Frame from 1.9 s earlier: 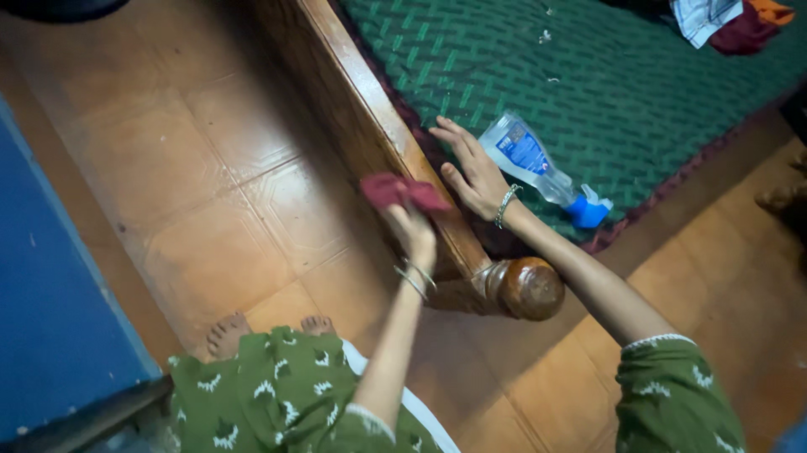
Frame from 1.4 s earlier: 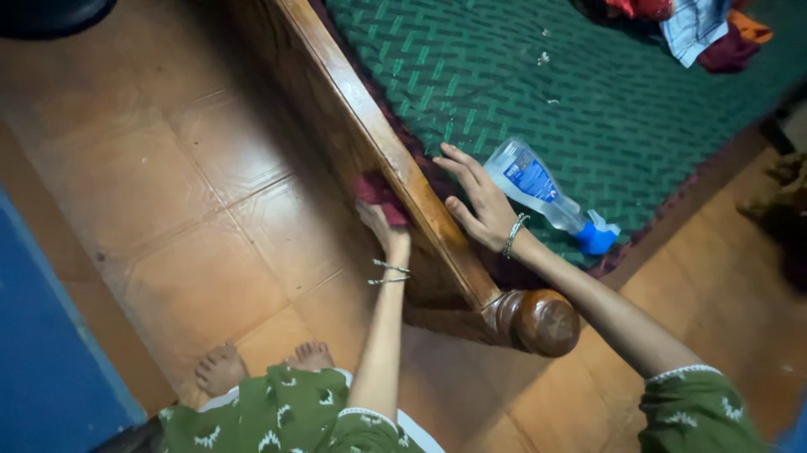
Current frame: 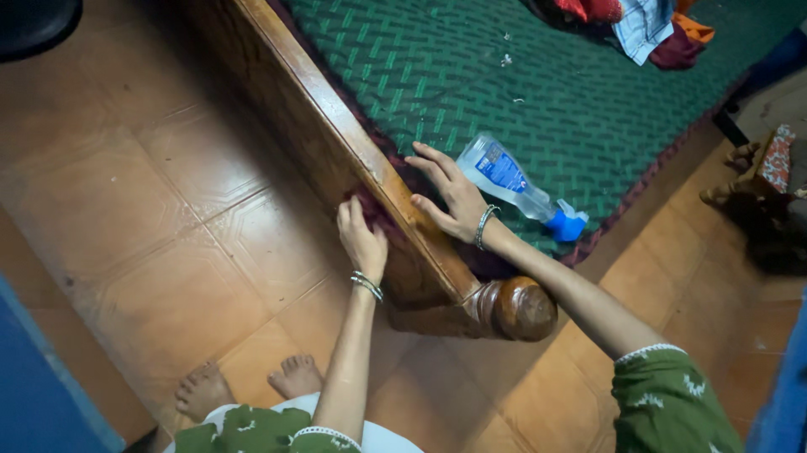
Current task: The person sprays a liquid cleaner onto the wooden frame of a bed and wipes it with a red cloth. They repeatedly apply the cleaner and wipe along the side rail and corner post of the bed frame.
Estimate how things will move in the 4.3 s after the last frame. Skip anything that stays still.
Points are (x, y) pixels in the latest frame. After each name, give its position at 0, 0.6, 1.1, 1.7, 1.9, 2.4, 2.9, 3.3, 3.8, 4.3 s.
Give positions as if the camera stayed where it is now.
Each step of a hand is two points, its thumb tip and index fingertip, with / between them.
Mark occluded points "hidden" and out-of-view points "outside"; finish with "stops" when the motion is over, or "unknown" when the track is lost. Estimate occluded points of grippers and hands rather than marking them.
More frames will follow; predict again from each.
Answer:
dark red cleaning cloth: (375, 214) (346, 177) (359, 192) (341, 177) (360, 203) (332, 172) (386, 233) (356, 197) (381, 222) (368, 193)
left hand: (377, 221)/(356, 193) (346, 182)/(332, 161) (358, 191)/(348, 178) (344, 175)/(333, 167) (361, 196)/(349, 187) (335, 169)/(324, 160) (387, 223)/(388, 223) (356, 193)/(345, 184) (384, 217)/(379, 213) (383, 201)/(357, 185)

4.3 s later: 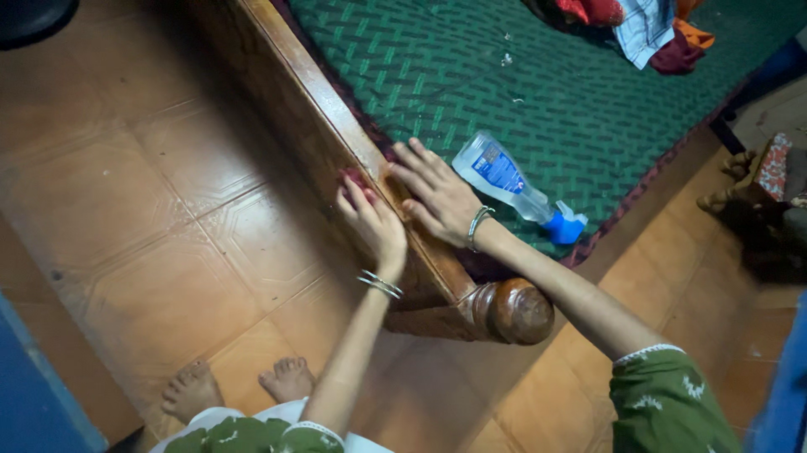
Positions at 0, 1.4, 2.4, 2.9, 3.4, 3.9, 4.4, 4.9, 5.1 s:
dark red cleaning cloth: (357, 185) (393, 218) (381, 240) (371, 234) (380, 248) (395, 298) (407, 293) (411, 291) (414, 292)
left hand: (372, 194)/(346, 176) (415, 227)/(372, 204) (389, 249)/(378, 230) (378, 238)/(371, 222) (387, 255)/(367, 238) (405, 308)/(390, 284) (414, 307)/(407, 288) stops
right hand: (405, 205)/(391, 163) (404, 192)/(380, 170) (400, 191)/(377, 170) (397, 194)/(376, 171) (397, 200)/(375, 178) (394, 202)/(374, 179) (390, 206)/(373, 180) (387, 221)/(370, 179) (423, 280)/(403, 222)

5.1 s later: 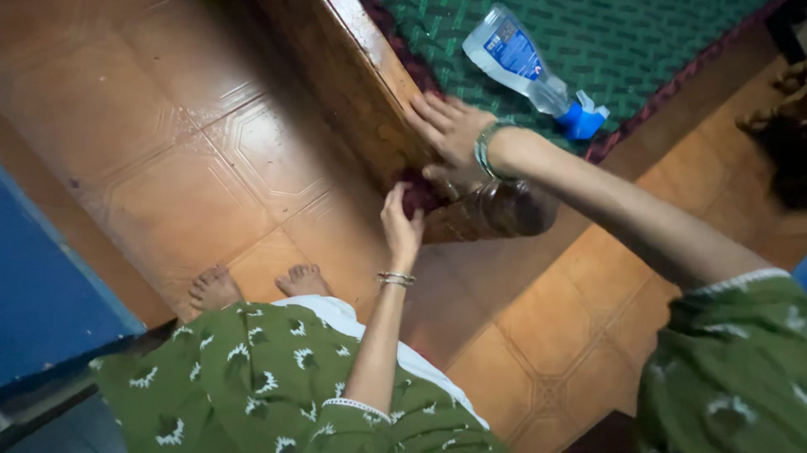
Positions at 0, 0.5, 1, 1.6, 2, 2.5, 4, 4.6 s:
dark red cleaning cloth: (419, 195) (419, 197) (412, 198) (384, 210) (381, 201) (371, 202) hidden (384, 217)
left hand: (417, 206)/(409, 185) (417, 206)/(414, 181) (412, 207)/(410, 183) (381, 200)/(375, 193) (383, 208)/(377, 188) (393, 202)/(377, 184) (373, 147)/(366, 138) (386, 199)/(382, 197)
right hand: (427, 176)/(411, 112) (458, 207)/(466, 188) (458, 198)/(468, 180) (460, 188)/(473, 163) (422, 171)/(398, 123) (375, 127)/(351, 82) (379, 128)/(361, 91) (382, 124)/(364, 95)

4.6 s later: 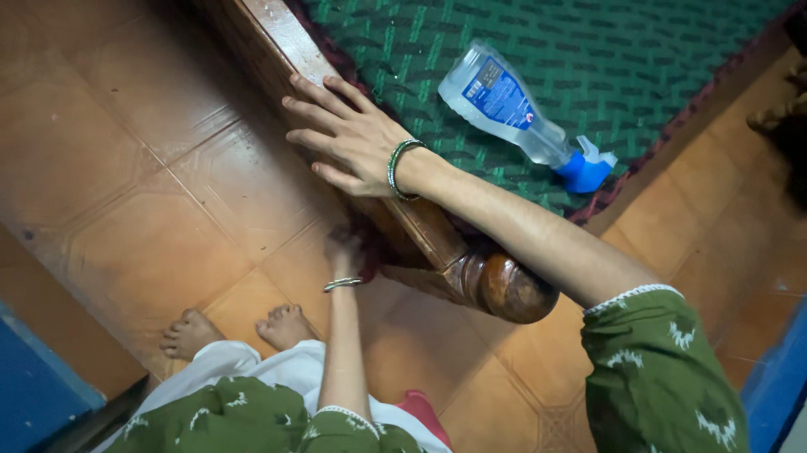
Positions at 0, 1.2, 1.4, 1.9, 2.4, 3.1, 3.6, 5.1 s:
dark red cleaning cloth: (361, 250) (362, 232) (363, 246) (353, 220) (365, 228) (366, 225) (359, 203) (332, 169)
left hand: (362, 230)/(357, 228) (366, 215)/(363, 210) (363, 222)/(360, 215) (354, 220)/(353, 208) (367, 230)/(370, 217) (364, 219)/(364, 209) (361, 191)/(352, 191) (339, 161)/(327, 152)
right hand: (317, 170)/(293, 137) (318, 166)/(295, 137) (320, 164)/(296, 133) (321, 162)/(301, 137) (324, 164)/(308, 139) (325, 162)/(307, 139) (322, 160)/(305, 136) (310, 138)/(281, 103)

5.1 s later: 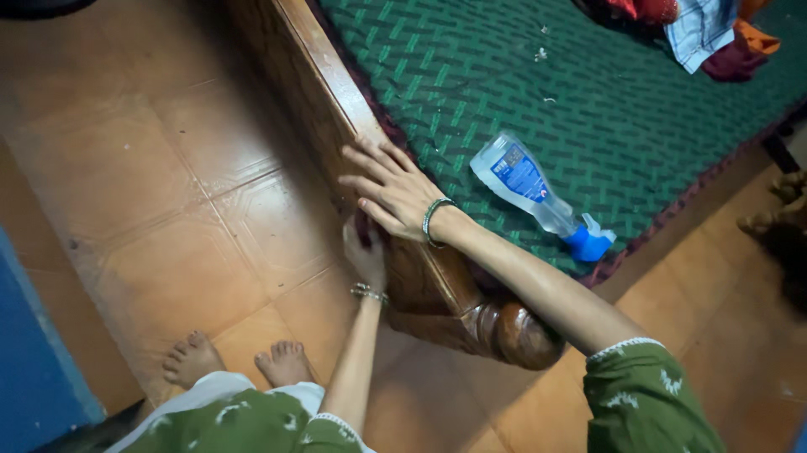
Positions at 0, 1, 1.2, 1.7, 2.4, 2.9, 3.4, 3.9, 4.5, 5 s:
dark red cleaning cloth: (364, 228) (362, 219) (355, 212) (353, 218) (359, 229) (352, 215) (333, 176) (336, 168) (359, 165) (392, 147)
left hand: (372, 222)/(361, 213) (359, 218)/(347, 208) (361, 216)/(344, 201) (364, 218)/(351, 209) (366, 228)/(352, 221) (357, 215)/(343, 204) (343, 171)/(331, 162) (345, 168)/(336, 159) (350, 160)/(349, 143) (356, 145)/(350, 83)
right hand: (363, 204)/(342, 175) (367, 192)/(346, 147) (368, 193)/(345, 151) (368, 197)/(346, 158) (367, 195)/(344, 156) (369, 189)/(347, 151) (388, 194)/(352, 153) (389, 195)/(356, 157) (389, 191)/(391, 146) (403, 181)/(388, 132)

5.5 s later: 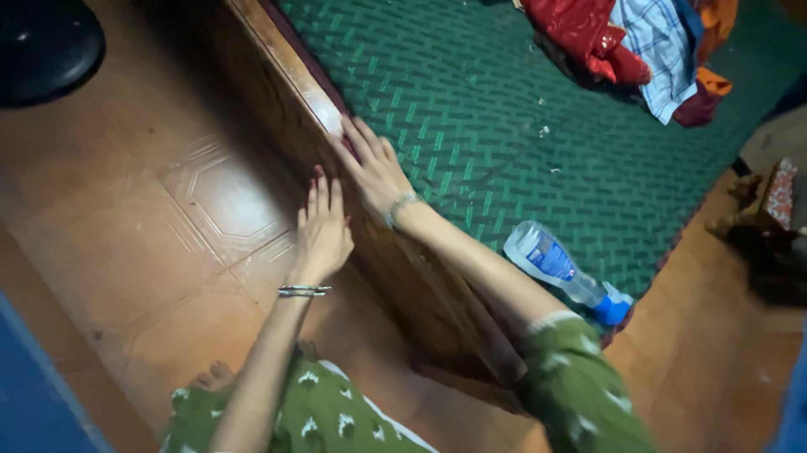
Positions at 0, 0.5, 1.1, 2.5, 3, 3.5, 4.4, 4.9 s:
dark red cleaning cloth: (353, 147) (419, 249) (370, 189) (469, 317) (358, 174) (385, 196) (334, 116) (295, 66)
left hand: (347, 223)/(332, 173) (345, 229)/(345, 169) (351, 227)/(342, 178) (396, 251)/(392, 211) (348, 219)/(332, 189) (382, 209)/(355, 173) (445, 277)/(421, 218) (412, 272)/(413, 221)
right hand: (355, 174)/(334, 133) (430, 269)/(403, 235) (374, 216)/(359, 181) (479, 332)/(456, 304) (362, 197)/(346, 160) (393, 221)/(374, 181) (340, 139)/(315, 117) (309, 89)/(280, 68)

